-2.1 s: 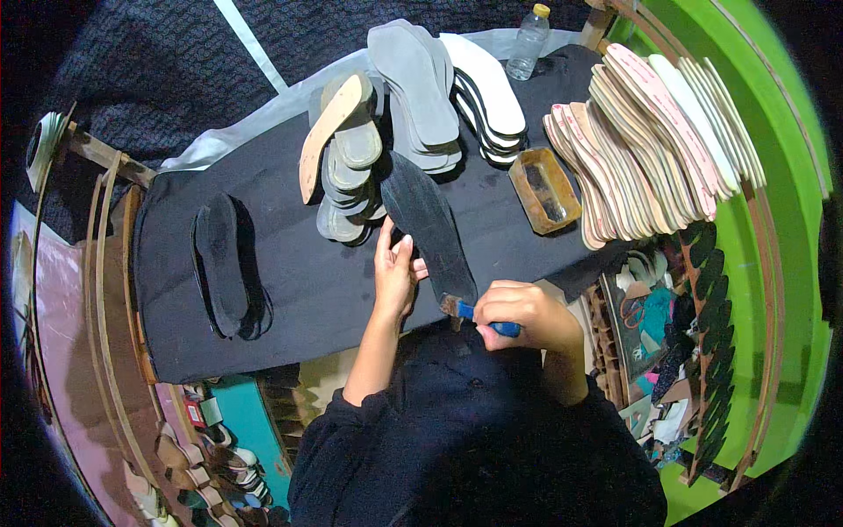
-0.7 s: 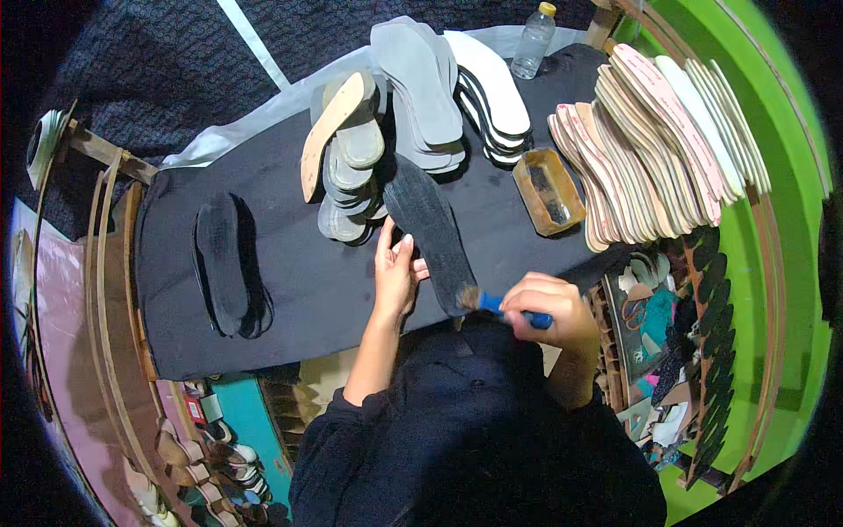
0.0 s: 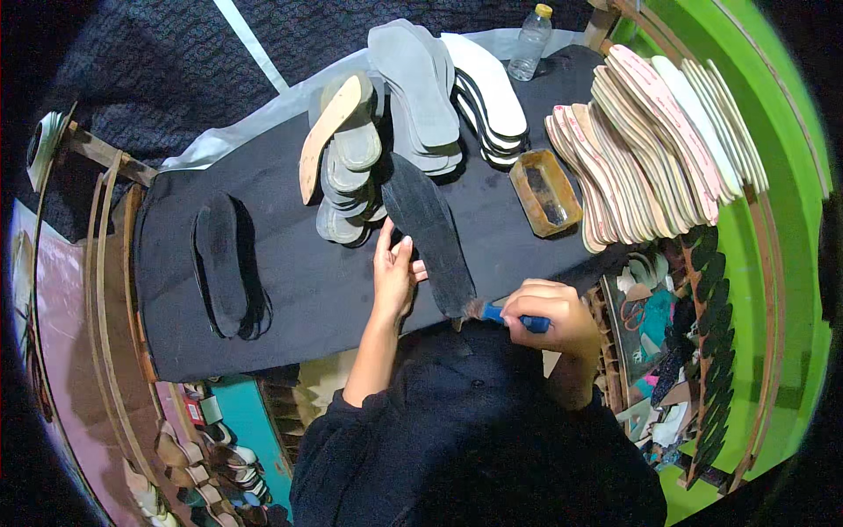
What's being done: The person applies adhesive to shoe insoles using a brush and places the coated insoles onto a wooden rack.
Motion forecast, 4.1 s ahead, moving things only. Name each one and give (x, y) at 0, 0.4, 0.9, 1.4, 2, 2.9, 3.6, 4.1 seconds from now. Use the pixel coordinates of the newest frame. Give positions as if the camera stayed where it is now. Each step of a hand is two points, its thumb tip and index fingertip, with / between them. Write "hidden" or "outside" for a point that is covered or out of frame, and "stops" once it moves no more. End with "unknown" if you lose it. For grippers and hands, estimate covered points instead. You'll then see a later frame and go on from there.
blue-handled brush: (502, 316) (471, 315) (477, 323) (490, 327) (472, 324) (477, 327) (510, 321) (506, 312)
right hand: (505, 323)/(512, 318) (476, 334)/(486, 327) (484, 343)/(494, 337) (496, 350)/(507, 341) (482, 349)/(488, 339) (488, 352)/(495, 344) (515, 338)/(522, 328) (508, 328)/(516, 320)

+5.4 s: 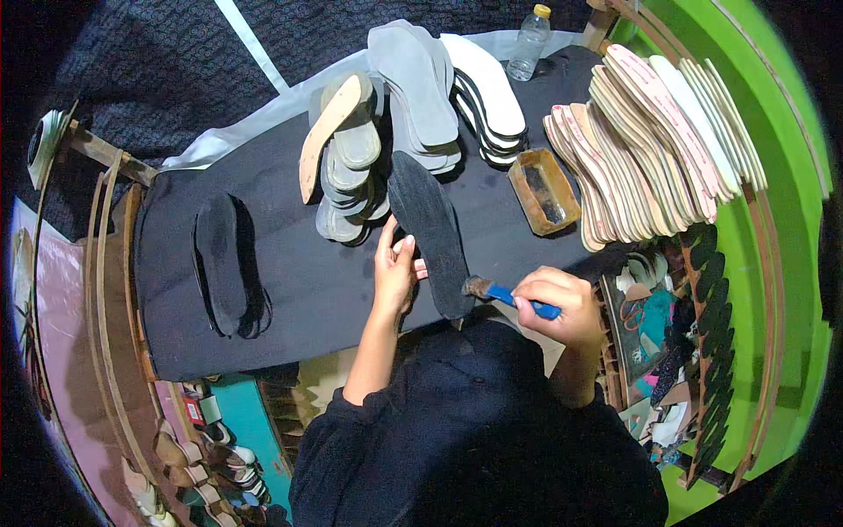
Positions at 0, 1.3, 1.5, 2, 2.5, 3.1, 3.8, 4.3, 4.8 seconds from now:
blue-handled brush: (510, 298) (491, 307) (475, 324) (466, 322) (471, 328) (471, 330) (484, 329) (481, 307) (461, 234)
right hand: (513, 302)/(522, 297) (500, 316)/(506, 309) (482, 345)/(490, 332) (474, 346)/(485, 336) (481, 353)/(489, 340) (480, 352)/(488, 341) (490, 347)/(496, 335) (481, 325)/(496, 314) (457, 270)/(476, 245)

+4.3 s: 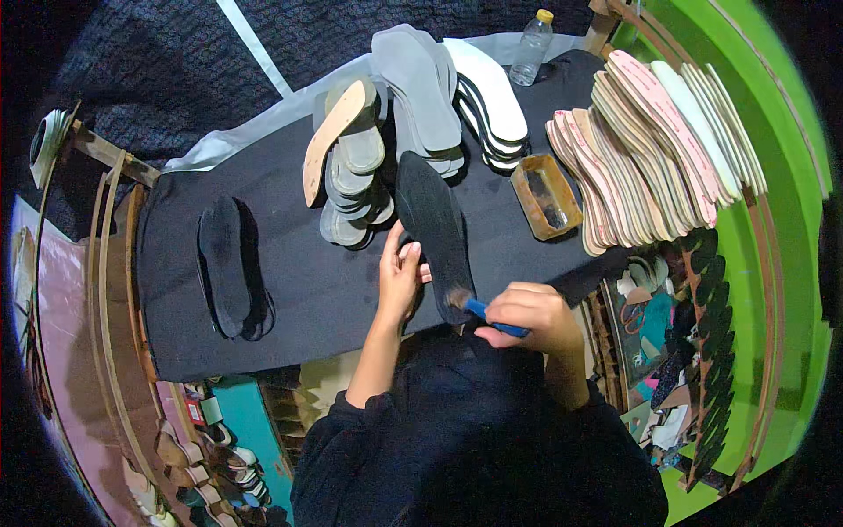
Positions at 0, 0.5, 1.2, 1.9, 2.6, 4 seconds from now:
blue-handled brush: (482, 311) (463, 239) (458, 240) (460, 262) (492, 298) (577, 219)
right hand: (482, 330)/(497, 318) (459, 275)/(478, 250) (450, 287)/(468, 252) (462, 312)/(477, 274) (489, 313)/(502, 296) (583, 237)/(589, 228)

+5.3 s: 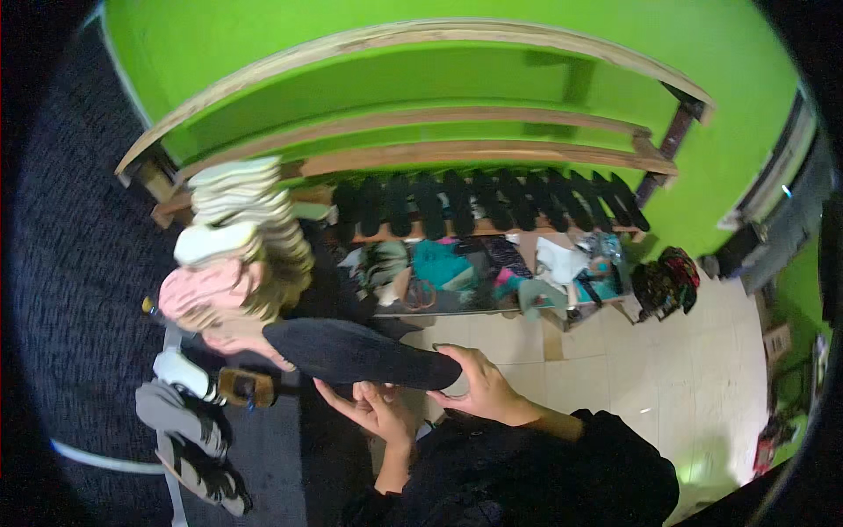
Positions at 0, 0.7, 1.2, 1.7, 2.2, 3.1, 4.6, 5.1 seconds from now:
black insole: (358, 353) (615, 183) (650, 137) (646, 150) (653, 146) hidden hidden hidden
left hand: (364, 383)/(314, 379) (601, 177)/(572, 150) (637, 128)/(622, 106) (634, 146)/(616, 126) (638, 142)/(625, 123) (466, 384)/(443, 384) outside outside
right hand: (434, 394)/(442, 346) (624, 242)/(658, 215) (653, 172)/(673, 167) (654, 170)/(674, 167) (661, 167)/(676, 164) (482, 271)/(484, 258) outside outside/(222, 519)

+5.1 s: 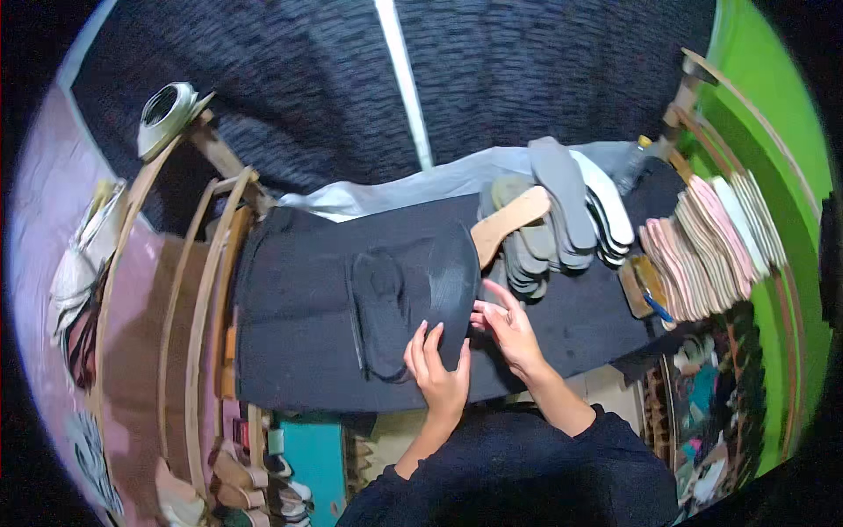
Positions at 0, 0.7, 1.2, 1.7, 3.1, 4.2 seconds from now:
blue-handled brush: (652, 302) (652, 302) (649, 306) (655, 303) (593, 312) (621, 331)
black insole: (452, 295) (645, 293) (638, 287) hidden (627, 300) (630, 296)
left hand: (467, 345)/(438, 325) (556, 317)/(557, 305) (559, 317)/(549, 303) unknown
right hand: (484, 307)/(483, 285) (592, 316)/(594, 304) (651, 322)/(662, 297) (666, 307)/(669, 299) (608, 337)/(612, 323) (637, 347)/(639, 333)

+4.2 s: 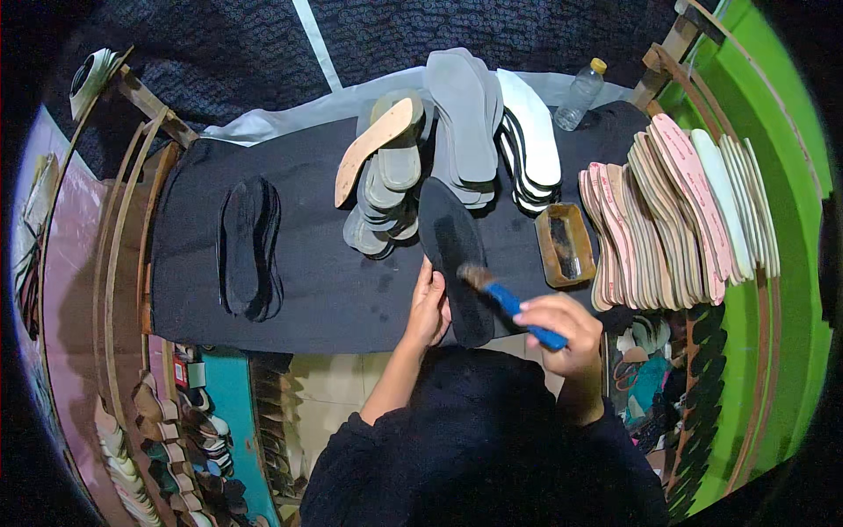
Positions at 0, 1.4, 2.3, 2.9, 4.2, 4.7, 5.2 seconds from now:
blue-handled brush: (510, 303) (490, 254) (464, 250) (463, 291) (509, 289) (493, 235) (503, 267)
left hand: (438, 270)/(436, 246) (444, 270)/(441, 245) (448, 272)/(443, 247) (445, 275)/(442, 250) (444, 272)/(437, 244) (444, 276)/(425, 251) (436, 270)/(419, 247)
right hand: (522, 333)/(520, 316) (502, 281)/(496, 266) (473, 279)/(465, 264) (478, 320)/(467, 306) (520, 312)/(521, 299) (505, 271)/(509, 254) (520, 297)/(521, 284)

